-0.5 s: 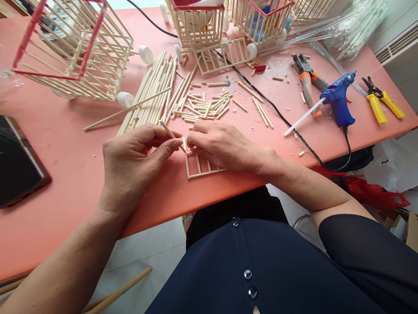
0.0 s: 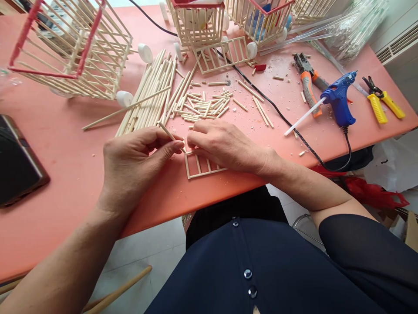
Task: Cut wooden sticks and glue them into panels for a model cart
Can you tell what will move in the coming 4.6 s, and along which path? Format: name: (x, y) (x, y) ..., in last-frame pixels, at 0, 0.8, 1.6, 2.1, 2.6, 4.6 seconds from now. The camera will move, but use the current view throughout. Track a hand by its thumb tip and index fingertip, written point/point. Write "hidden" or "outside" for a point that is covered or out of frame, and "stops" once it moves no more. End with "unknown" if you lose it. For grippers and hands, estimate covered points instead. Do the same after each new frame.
left hand: (181, 142)/(180, 148) (181, 140)/(181, 151) (181, 145)/(178, 150) (181, 145)/(179, 152) (181, 146)/(177, 154) (160, 155)/(177, 140)
right hand: (187, 146)/(192, 147) (189, 147)/(190, 147) (184, 149)/(187, 148) (184, 149)/(187, 147) (185, 149)/(187, 147) (200, 149)/(203, 157)

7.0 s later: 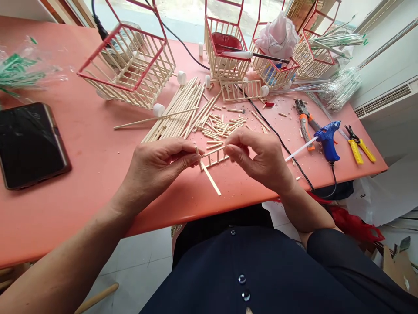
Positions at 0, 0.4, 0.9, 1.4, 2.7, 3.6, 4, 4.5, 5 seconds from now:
short wooden stick: (210, 178) (212, 181) (214, 180) (211, 179) (220, 156) (222, 149) (223, 149) (222, 147) (216, 151)
left hand: (200, 154)/(201, 157) (200, 155)/(200, 159) (197, 155)/(198, 161) (197, 153)/(197, 159) (207, 154)/(200, 158) (208, 157)/(199, 160) stops
right hand: (218, 145)/(226, 157) (196, 164)/(216, 187) (192, 168)/(217, 178) (188, 168)/(216, 175) (204, 158)/(205, 164) (201, 155)/(207, 160) (202, 156)/(207, 161) (206, 154)/(208, 158) (202, 156)/(205, 161)

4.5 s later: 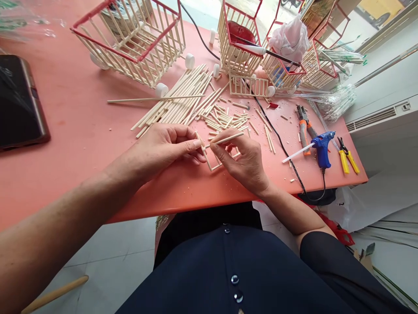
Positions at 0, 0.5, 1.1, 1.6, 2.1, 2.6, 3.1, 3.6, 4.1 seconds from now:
ladder-shaped wooden stick panel: (229, 154) (228, 155) (227, 156) (227, 156) (226, 160) (228, 161) (228, 168) (224, 165) (227, 161)
short wooden stick: (226, 140) (220, 142) (218, 142) (219, 143) (236, 124) (232, 127) stops
left hand: (213, 147)/(203, 149) (213, 147)/(203, 150) (212, 147)/(205, 150) (213, 148)/(203, 150) (219, 157)/(201, 156) (219, 153)/(198, 161) (218, 153)/(206, 166) (209, 148)/(198, 158) (189, 137)/(186, 143)
right hand: (209, 144)/(210, 149) (205, 146)/(207, 152) (204, 146)/(205, 152) (206, 147)/(207, 154) (224, 136)/(222, 138) (225, 141)/(226, 144) (224, 144)/(223, 146) (224, 142)/(222, 142) (228, 140)/(226, 144)

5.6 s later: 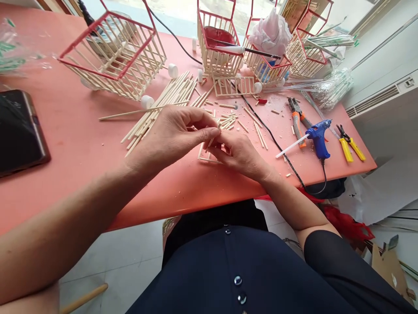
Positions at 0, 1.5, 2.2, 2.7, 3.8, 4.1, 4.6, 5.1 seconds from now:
ladder-shaped wooden stick panel: (216, 155) (218, 165) (218, 164) (224, 163) stops
short wooden stick: (213, 136) (209, 140) (210, 135) (205, 143) (192, 123) (193, 125) (195, 127) (201, 132)
blue hot glue gun: (318, 136) (318, 136) (318, 136) (318, 136) (320, 118) (262, 150) (255, 149) (254, 144)
left hand: (219, 130)/(219, 135) (190, 142)/(200, 145) (201, 139)/(211, 134) (205, 135)/(200, 140) (187, 119)/(188, 116) (193, 121)/(187, 117) (195, 125)/(186, 120) (212, 135)/(205, 129)
right hand: (209, 147)/(206, 151) (202, 150)/(203, 156) (204, 147)/(202, 151) (280, 132)/(281, 116) (298, 132)/(285, 134) (245, 168)/(243, 164) (239, 168)/(241, 171) (241, 159)/(242, 165)

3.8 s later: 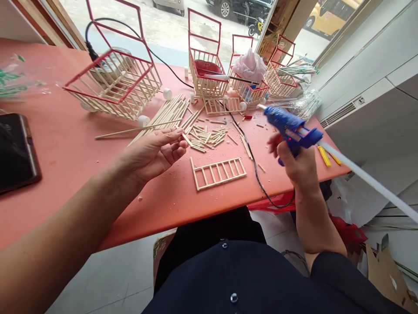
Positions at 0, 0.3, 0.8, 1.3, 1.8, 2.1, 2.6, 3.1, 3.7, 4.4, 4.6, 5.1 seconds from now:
short wooden stick: (185, 138) (186, 139) (188, 141) (193, 145) (193, 138) stops
blue hot glue gun: (292, 129) (248, 158) (241, 158) (240, 153) (247, 143) (248, 144) (246, 146) (245, 147) (245, 148) stops
left hand: (180, 134)/(181, 132) (185, 136)/(180, 132) (187, 139)/(179, 135) (204, 148)/(196, 142) (194, 128)/(185, 136) (191, 128)/(183, 135) (183, 132)/(184, 134) (182, 132)/(183, 134) (186, 131)/(183, 134) stops
right hand: (276, 141)/(268, 143) (234, 175)/(233, 172) (228, 175)/(232, 178) (230, 167)/(232, 173) (252, 149)/(243, 166) (251, 152)/(244, 169) (248, 155)/(244, 171) (246, 156)/(247, 175) (245, 157)/(249, 178) (244, 158)/(246, 174) (243, 159)/(243, 173) (242, 162)/(243, 174)

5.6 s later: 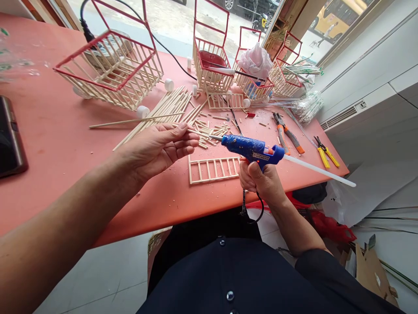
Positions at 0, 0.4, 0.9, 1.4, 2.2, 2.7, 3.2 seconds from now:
short wooden stick: (198, 132) (198, 134) (200, 135) (186, 134) (185, 140) stops
blue hot glue gun: (253, 150) (252, 152) (261, 154) (296, 146) stops
left hand: (190, 126)/(188, 131) (190, 124)/(186, 129) (187, 127)/(191, 133) (193, 129)/(188, 135) (192, 137)/(186, 145) (190, 138)/(182, 148) (196, 131)/(188, 140)
right hand: (248, 160)/(242, 169) (246, 163)/(244, 172) (253, 167)/(256, 181) (280, 151)/(293, 147) (294, 148)/(299, 139) (185, 149)/(191, 151) (178, 150)/(191, 155)

